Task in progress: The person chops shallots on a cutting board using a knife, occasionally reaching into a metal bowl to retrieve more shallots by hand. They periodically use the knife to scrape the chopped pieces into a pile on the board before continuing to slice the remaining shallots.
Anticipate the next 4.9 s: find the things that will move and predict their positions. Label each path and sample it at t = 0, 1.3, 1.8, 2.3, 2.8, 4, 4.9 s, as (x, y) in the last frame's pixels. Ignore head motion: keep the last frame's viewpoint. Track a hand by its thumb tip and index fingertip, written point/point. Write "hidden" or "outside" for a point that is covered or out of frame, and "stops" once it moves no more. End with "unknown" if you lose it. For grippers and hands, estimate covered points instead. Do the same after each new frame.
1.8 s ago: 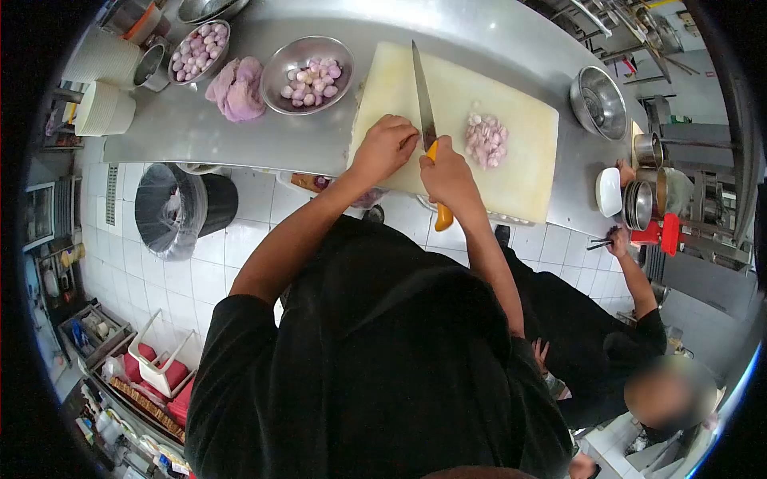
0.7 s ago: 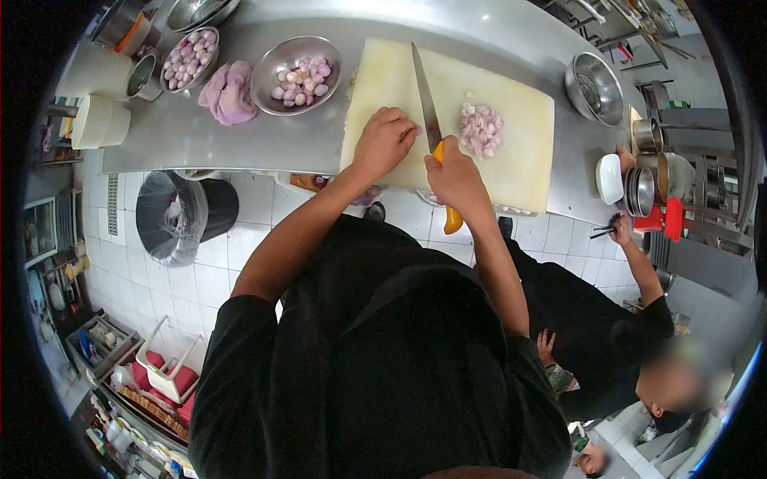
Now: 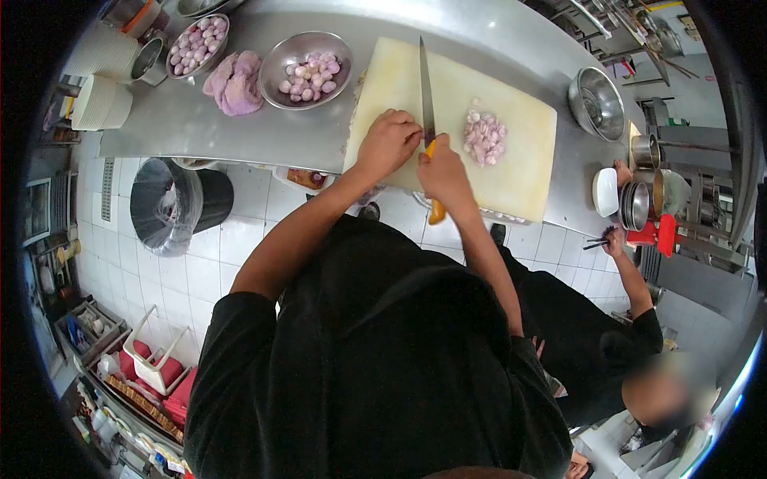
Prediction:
yellow-handled knife: (429, 131) (428, 129) (425, 128) (426, 131) (451, 139) (432, 135) (425, 125)
left hand: (417, 138)/(418, 133) (415, 135)/(418, 130) (414, 138)/(416, 133) (382, 105)/(387, 93) (325, 92)/(331, 81) (416, 130)/(413, 125) (413, 131)/(414, 125)
right hand: (423, 158)/(436, 151) (425, 155)/(436, 150) (419, 156)/(432, 146) (421, 154)/(432, 150) (442, 165)/(456, 158) (427, 158)/(442, 153) (419, 147)/(430, 142)

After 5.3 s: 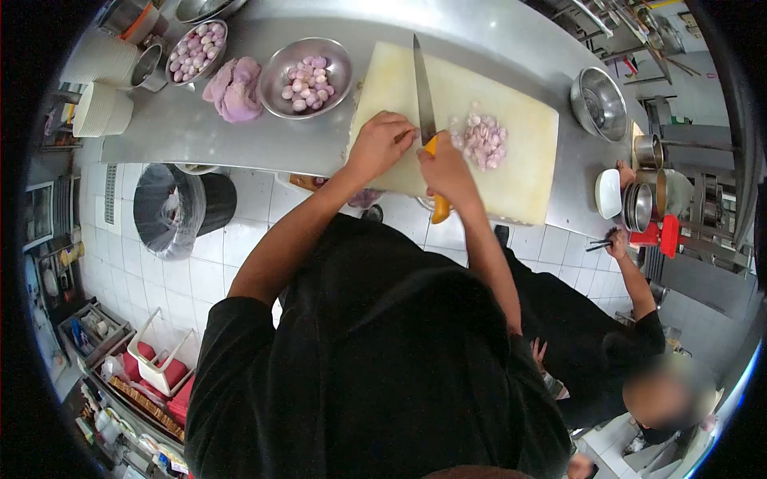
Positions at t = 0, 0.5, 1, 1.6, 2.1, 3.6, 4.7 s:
yellow-handled knife: (428, 129) (421, 126) (443, 134) (431, 133) (428, 132) (426, 130) (429, 145)
right hand: (422, 155)/(434, 150) (417, 153)/(428, 147) (436, 158)/(448, 153) (424, 156)/(438, 147) (424, 158)/(436, 153) (420, 157)/(431, 151) (424, 171)/(436, 167)

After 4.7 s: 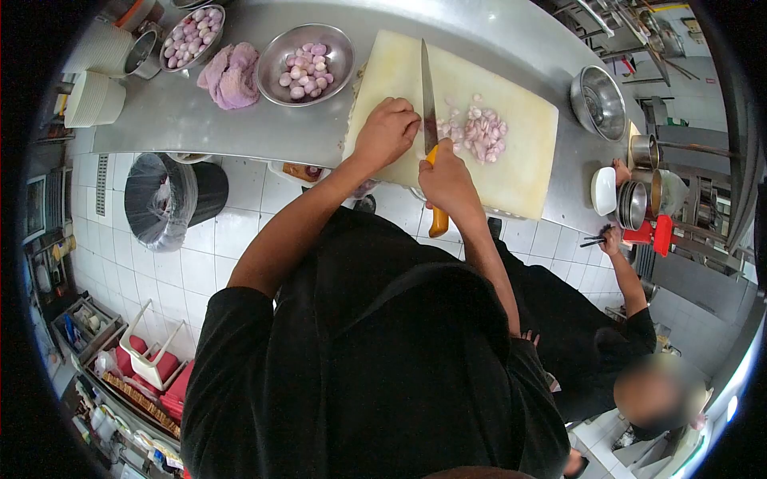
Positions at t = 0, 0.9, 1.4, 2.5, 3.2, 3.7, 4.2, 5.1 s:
yellow-handled knife: (430, 137) (441, 136) (426, 141) (442, 130) (466, 136) (431, 135) (425, 130) (421, 127)
left hand: (416, 125)/(416, 124) (415, 130)/(415, 122) (417, 136)/(415, 137) (414, 137)/(419, 128) (297, 77)/(302, 65) (415, 127)/(416, 120) stops
right hand: (425, 163)/(437, 159) (438, 160)/(448, 154) (421, 168)/(432, 163) (436, 151)/(446, 145) (458, 157)/(471, 148) (426, 158)/(440, 155) (417, 155)/(430, 152) (414, 152)/(427, 149)

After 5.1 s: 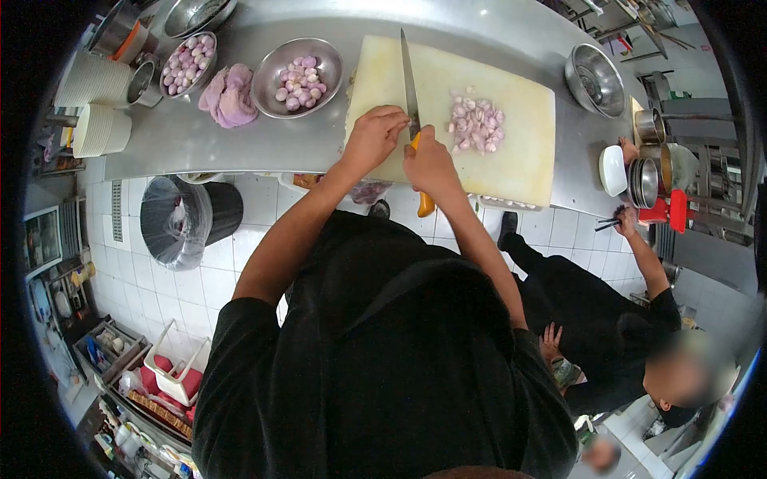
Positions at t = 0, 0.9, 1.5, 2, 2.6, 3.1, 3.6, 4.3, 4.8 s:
yellow-handled knife: (415, 123) (429, 131) (426, 128) (421, 122) (423, 126) (417, 122) (421, 129) (419, 120) (412, 133)
left hand: (403, 126)/(406, 119) (408, 131)/(411, 122) (407, 128)/(407, 124) (407, 127)/(408, 125) (405, 128)/(406, 126) (405, 125)/(406, 122) (406, 126)/(406, 124) (406, 130)/(408, 126) (315, 90)/(314, 80)
right hand: (410, 149)/(423, 145) (424, 155)/(440, 147) (422, 154)/(435, 148) (419, 146)/(431, 139) (419, 151)/(432, 142) (413, 147)/(425, 139) (418, 152)/(432, 146) (418, 147)/(429, 139) (409, 160)/(423, 154)

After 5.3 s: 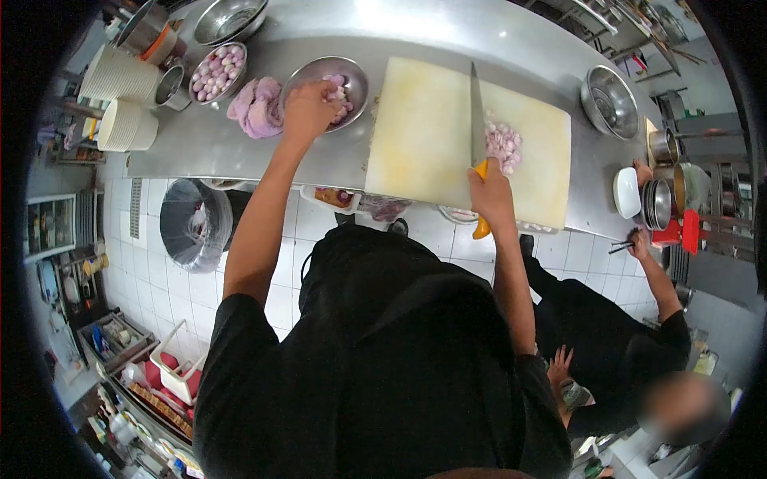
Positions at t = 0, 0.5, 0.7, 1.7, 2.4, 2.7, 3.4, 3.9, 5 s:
yellow-handled knife: (478, 151) (445, 153) (444, 158) (448, 153) (444, 151) (444, 148) (447, 153) (443, 147) (440, 153)
peeled shallot: hidden (419, 140) (417, 141) (430, 146) (436, 148) (433, 146) stops
left hand: (339, 102)/(336, 91) (426, 140)/(426, 133) (425, 139)/(424, 133) (429, 150)/(431, 141) stops
right hand: (472, 172)/(483, 168) (440, 176)/(455, 172) (438, 177)/(452, 175) (444, 178)/(457, 172) (441, 178)/(454, 172) (442, 172)/(454, 169) (442, 172)/(455, 168) (439, 173)/(450, 168) (434, 176)/(447, 172)

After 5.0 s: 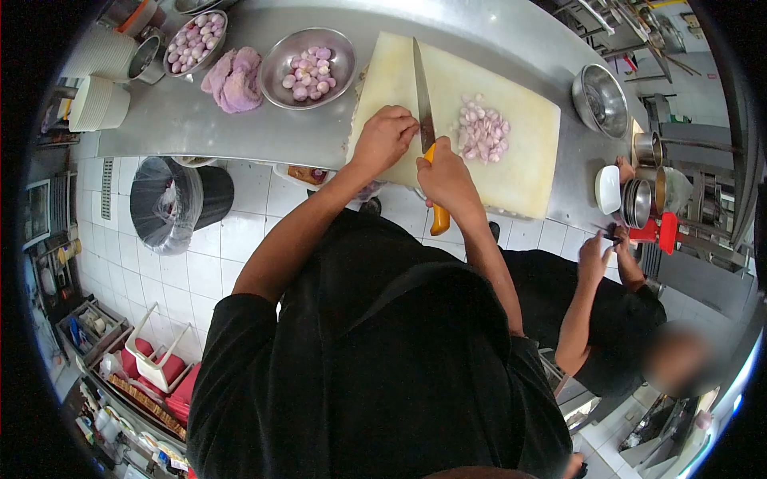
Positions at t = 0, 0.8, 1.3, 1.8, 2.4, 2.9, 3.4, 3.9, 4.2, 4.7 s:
yellow-handled knife: (428, 137) (427, 140) (440, 137) (425, 141) (427, 147) (430, 149) (422, 136) (429, 141) (428, 139) (443, 124)
right hand: (421, 160)/(434, 157) (420, 164)/(434, 160) (438, 161)/(450, 158) (419, 167)/(432, 163) (423, 173)/(436, 166) (426, 177)/(436, 171) (417, 164)/(428, 157) (427, 165)/(435, 158) (426, 164)/(434, 157) (436, 149)/(445, 142)

